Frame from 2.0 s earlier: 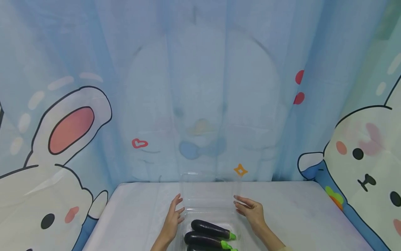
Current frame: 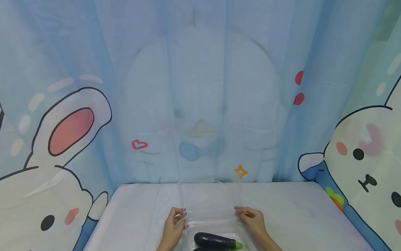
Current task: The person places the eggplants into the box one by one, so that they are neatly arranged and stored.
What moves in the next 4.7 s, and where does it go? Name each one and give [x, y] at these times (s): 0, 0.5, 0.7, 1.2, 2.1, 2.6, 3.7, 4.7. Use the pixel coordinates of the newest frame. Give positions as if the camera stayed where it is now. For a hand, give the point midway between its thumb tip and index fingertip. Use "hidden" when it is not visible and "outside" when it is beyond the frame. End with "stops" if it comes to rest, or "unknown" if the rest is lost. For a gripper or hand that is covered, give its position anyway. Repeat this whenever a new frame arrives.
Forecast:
clear plastic clamshell box: [212, 222] [213, 223] [214, 223] [214, 224] [214, 227] [213, 226] [213, 230] [216, 228]
right hand: [248, 210] [248, 206] [250, 205] [253, 203] [253, 204] [252, 207] [252, 211] [254, 211]

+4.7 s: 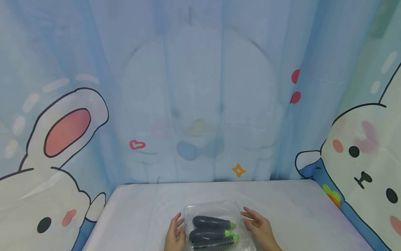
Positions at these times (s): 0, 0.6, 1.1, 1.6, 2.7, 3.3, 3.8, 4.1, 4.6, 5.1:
left hand: [195, 218] [195, 218] [195, 218] [193, 218] [194, 226] [195, 229] [196, 230] [196, 230] [197, 229] [192, 214]
right hand: [252, 210] [255, 213] [258, 221] stops

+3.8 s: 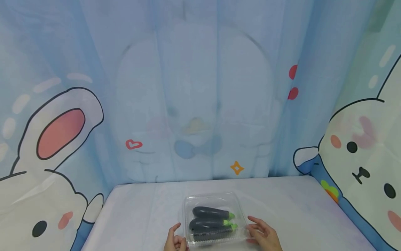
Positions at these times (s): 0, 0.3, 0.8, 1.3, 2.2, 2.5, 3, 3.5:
left hand: [195, 229] [195, 229] [196, 228] [191, 214] [201, 199] [201, 199] [197, 202] [200, 235]

